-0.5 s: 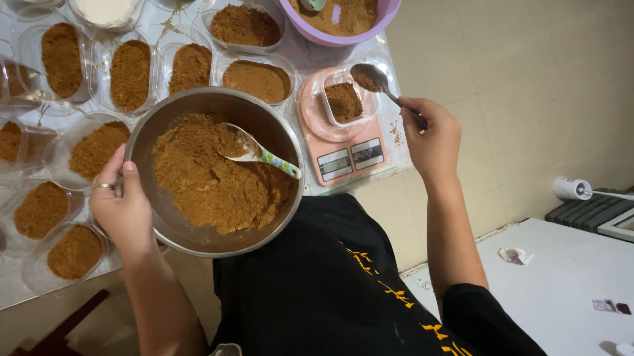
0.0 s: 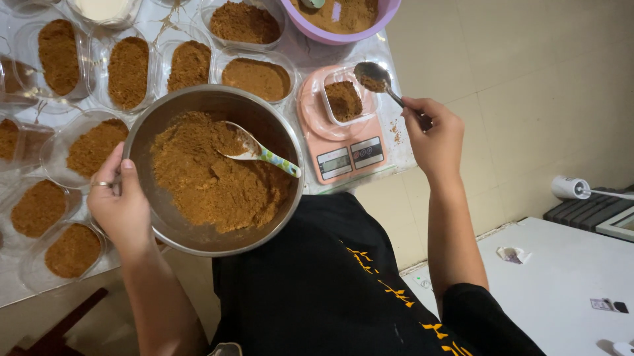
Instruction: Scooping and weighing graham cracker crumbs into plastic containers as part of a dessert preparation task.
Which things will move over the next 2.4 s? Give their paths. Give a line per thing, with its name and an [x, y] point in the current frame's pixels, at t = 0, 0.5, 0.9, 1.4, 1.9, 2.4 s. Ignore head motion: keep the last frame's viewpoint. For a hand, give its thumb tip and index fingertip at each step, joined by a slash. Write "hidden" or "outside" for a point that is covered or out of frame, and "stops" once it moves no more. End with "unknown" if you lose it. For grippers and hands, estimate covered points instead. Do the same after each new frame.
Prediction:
steel mixing bowl of crumbs: [213, 170] [213, 170] [214, 170] [222, 173] [215, 193] [196, 223]
metal spoon: [390, 92] [392, 92] [347, 125] [234, 169] [198, 193] [170, 224]
small square plastic container of crumbs: [348, 96] [348, 96] [348, 96] [348, 96] [346, 104] [229, 98]
left hand: [127, 162]/[121, 146] [127, 162]/[121, 145] [128, 162]/[121, 146] [127, 166]/[117, 152] [123, 183]/[113, 168] [99, 213]/[75, 205]
right hand: [406, 109]/[405, 100] [407, 111]/[404, 104] [367, 147]/[361, 140] [341, 138]/[352, 112] [373, 101]/[372, 85] [277, 90]/[265, 64]

